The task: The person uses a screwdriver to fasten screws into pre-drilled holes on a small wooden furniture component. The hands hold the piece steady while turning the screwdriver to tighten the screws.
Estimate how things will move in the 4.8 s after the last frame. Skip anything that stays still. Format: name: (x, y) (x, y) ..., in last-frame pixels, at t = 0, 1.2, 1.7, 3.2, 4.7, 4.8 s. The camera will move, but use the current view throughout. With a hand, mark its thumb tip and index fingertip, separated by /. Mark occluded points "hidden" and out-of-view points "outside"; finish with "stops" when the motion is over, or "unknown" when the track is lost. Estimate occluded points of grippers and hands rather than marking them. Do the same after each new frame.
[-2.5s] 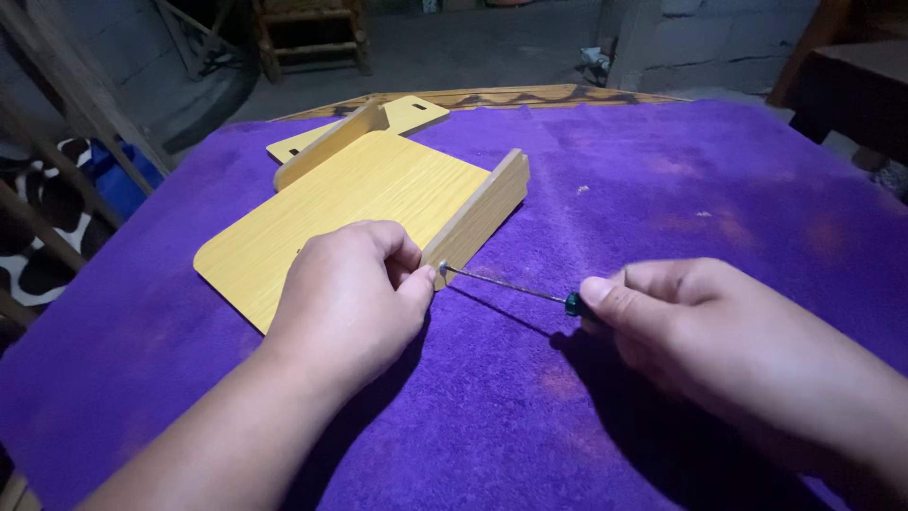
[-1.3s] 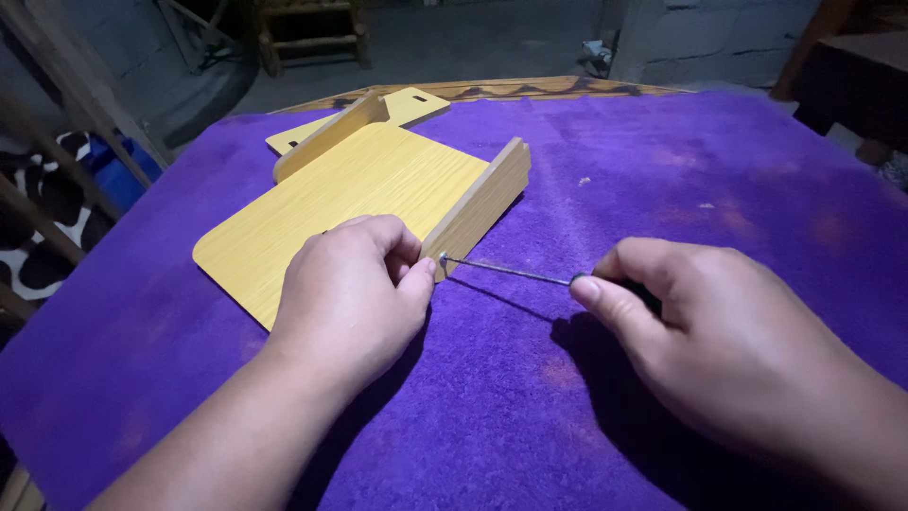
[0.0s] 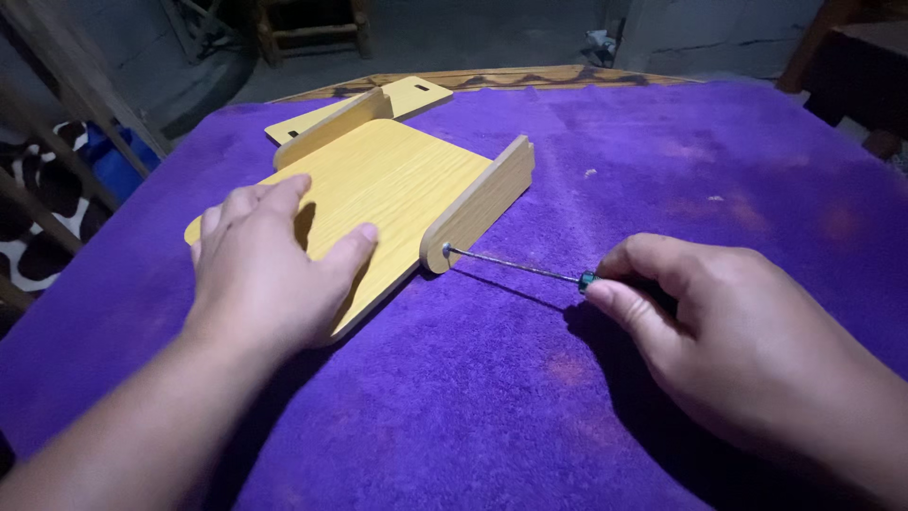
green-handled screwdriver: (582, 281) (622, 265) (635, 266) (639, 250) (621, 262) (621, 269)
wooden shelf with side panels: (366, 206) (378, 227) (384, 238) stops
left hand: (370, 236)/(295, 186) (296, 192)/(254, 203) (274, 203)/(270, 219) (278, 201)/(275, 217) (279, 202)/(275, 215) (288, 204)/(277, 213)
right hand: (579, 289)/(590, 282) (629, 284)/(631, 282) (648, 280)/(649, 270) (648, 280)/(660, 260) (644, 268)/(658, 294) (632, 267)/(652, 293)

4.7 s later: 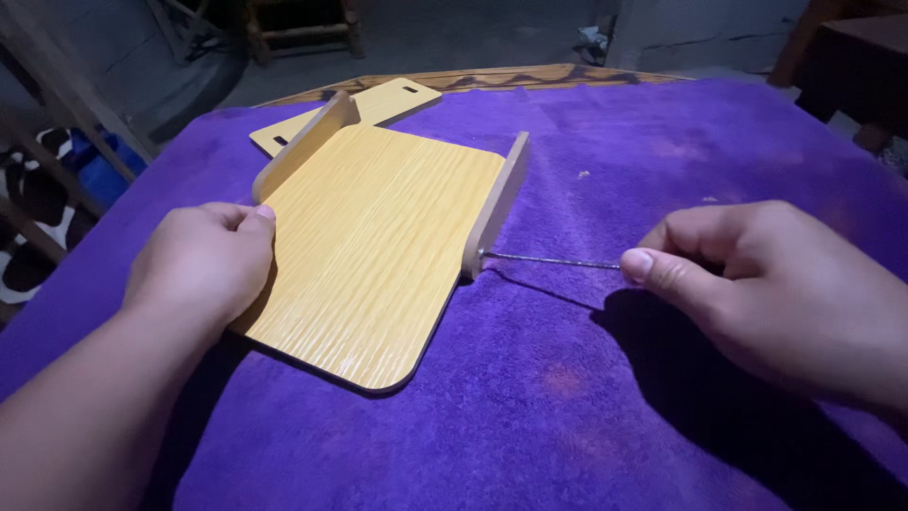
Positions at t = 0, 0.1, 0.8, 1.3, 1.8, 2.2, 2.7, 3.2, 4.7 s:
green-handled screwdriver: (616, 267) (615, 274) (597, 270) (612, 258) (608, 267) (584, 277) (579, 276) (589, 265) (593, 243)
wooden shelf with side panels: (372, 241) (374, 243) (356, 214) (354, 207) (350, 204) (344, 206) (347, 204) (344, 208) (345, 191)
left hand: (266, 213)/(263, 226) (275, 215)/(265, 224) (452, 306)/(412, 256) (431, 296)/(430, 269) (431, 292)/(438, 265) (422, 295)/(435, 267) (424, 291)/(437, 268) (424, 291)/(436, 270) (400, 287)/(429, 214)
right hand: (638, 272)/(654, 298) (626, 272)/(647, 297) (620, 272)/(645, 301) (622, 287)/(624, 258) (582, 280)/(597, 245) (602, 287)/(611, 289) (593, 285)/(605, 303) (594, 287)/(613, 284) (609, 276)/(624, 266)

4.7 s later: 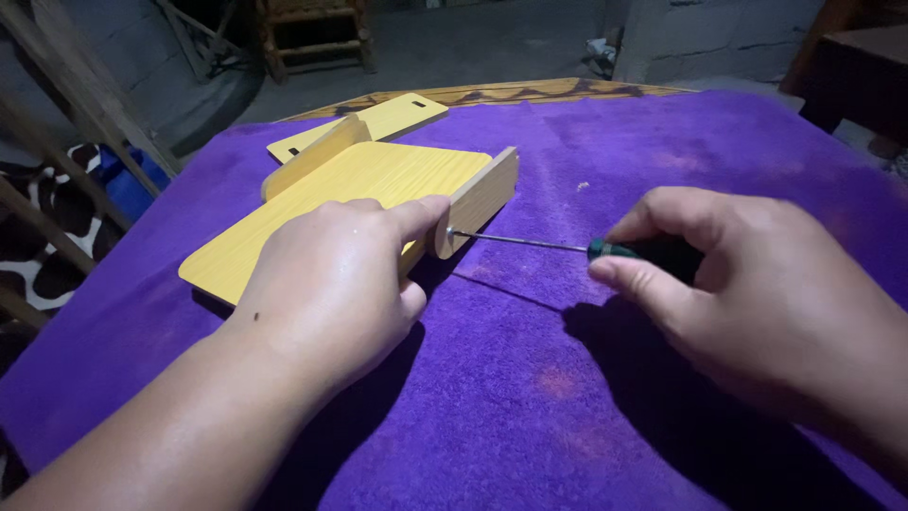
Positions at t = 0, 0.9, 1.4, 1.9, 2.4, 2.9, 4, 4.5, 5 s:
green-handled screwdriver: (593, 250) (576, 266) (589, 250) (586, 248) (584, 257) (586, 249) (580, 262) (582, 261) (579, 280)
left hand: (406, 291)/(435, 221) (398, 293)/(436, 225) (398, 294)/(428, 221) (393, 294)/(432, 223) (397, 301)/(427, 227) (397, 308)/(424, 225) (393, 308)/(422, 232) (393, 307)/(408, 243) (397, 316)/(408, 273)
right hand: (608, 282)/(623, 272) (597, 268)/(625, 304) (620, 271)/(638, 269) (625, 271)/(633, 243) (632, 232)/(653, 294) (643, 281)/(654, 271) (652, 257)/(659, 292) (622, 285)/(635, 274) (606, 295)/(621, 301)

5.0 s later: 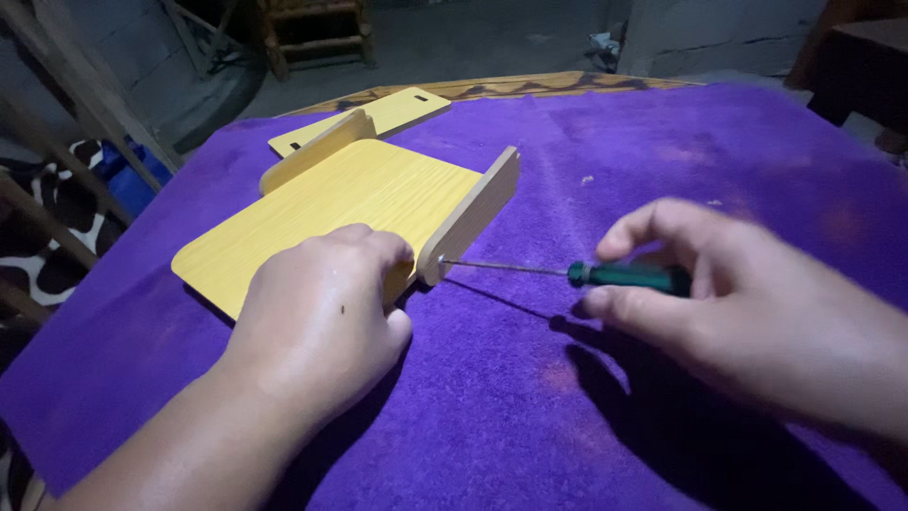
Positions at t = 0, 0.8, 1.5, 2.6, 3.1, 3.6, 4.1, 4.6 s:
green-handled screwdriver: (576, 274) (573, 273) (571, 267) (588, 229) (569, 271) (565, 262) (576, 227) (576, 238)
wooden shelf with side panels: (355, 210) (348, 203) (346, 202) (362, 178) (352, 203) (352, 199) (369, 171) (372, 162)
left hand: (393, 311)/(404, 269) (380, 307)/(424, 237) (382, 305)/(422, 235) (381, 280)/(391, 222) (396, 299)/(384, 249) (399, 280)/(412, 225) (376, 256)/(401, 199) (383, 244)/(400, 188)
right hand: (604, 288)/(618, 294) (610, 289)/(618, 292) (601, 260)/(632, 312) (620, 256)/(634, 238) (595, 283)/(619, 296) (592, 243)/(615, 299) (607, 247)/(611, 239) (599, 262)/(606, 241)

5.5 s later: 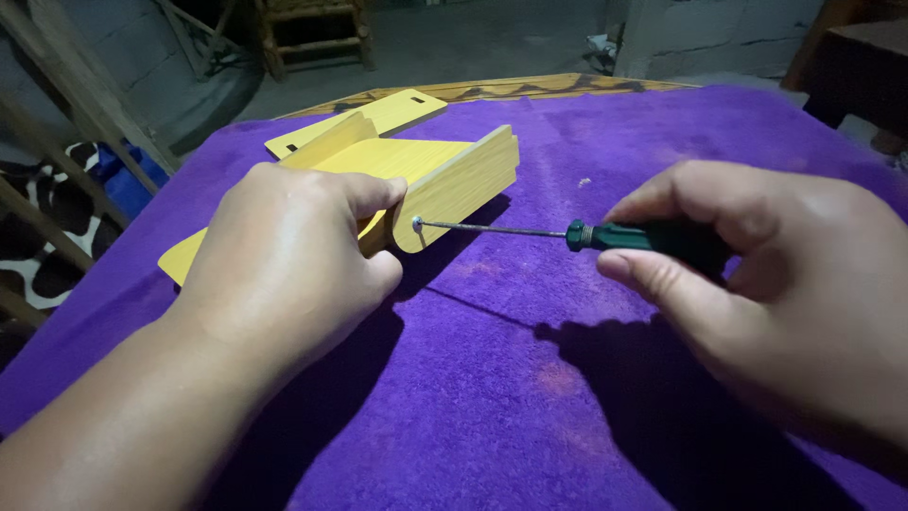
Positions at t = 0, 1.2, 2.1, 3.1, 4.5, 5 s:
green-handled screwdriver: (576, 236) (575, 237) (577, 235) (568, 282) (556, 289) (565, 286)
wooden shelf with side panels: (369, 169) (369, 171) (366, 165) (347, 218) (347, 213) (348, 210)
left hand: (376, 254)/(397, 194) (375, 260)/(400, 200) (382, 265)/(396, 220) (420, 284)/(390, 281) stops
right hand: (605, 259)/(609, 229) (610, 235)/(623, 244) (599, 263)/(616, 248) (580, 322)/(592, 289) (576, 303)/(597, 309) (573, 301)/(593, 289)

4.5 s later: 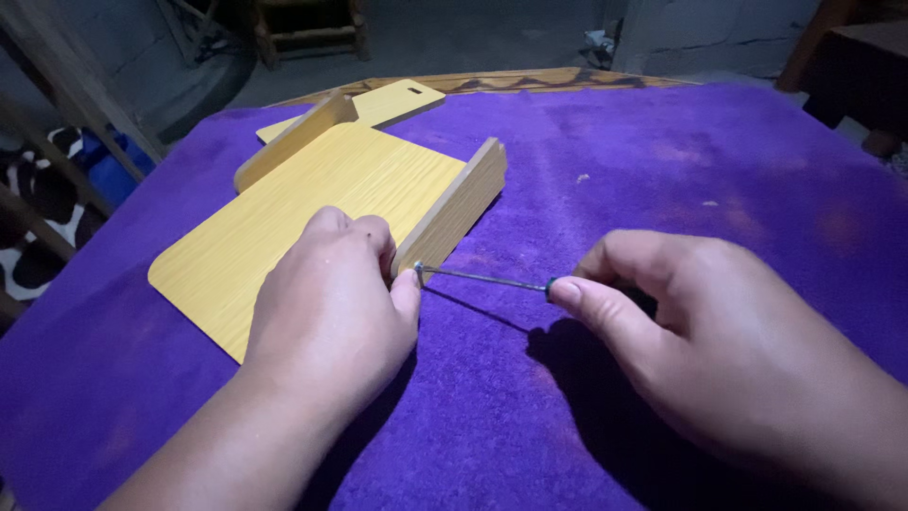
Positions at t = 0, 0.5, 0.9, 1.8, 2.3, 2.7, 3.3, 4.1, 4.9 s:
green-handled screwdriver: (549, 288) (558, 286) (562, 283) (553, 288) (555, 287) (555, 272) (555, 270) (555, 235) (533, 272)
wooden shelf with side panels: (335, 207) (336, 204) (338, 202) (340, 206) (335, 206) (332, 209) (338, 205) (356, 169) (334, 201)
left hand: (411, 277)/(383, 278) (411, 278)/(381, 282) (413, 277)/(382, 282) (412, 280)/(381, 276) (408, 281)/(377, 279) (406, 285)/(374, 283) (384, 302)/(353, 277) (365, 251)/(374, 216) (380, 286)/(388, 244)
right hand: (569, 302)/(591, 308) (566, 301)/(587, 289) (552, 306)/(563, 285) (562, 311)/(590, 313) (588, 274)/(617, 322) (587, 301)/(608, 275) (592, 269)/(614, 306) (602, 228)/(604, 262) (559, 298)/(561, 282)

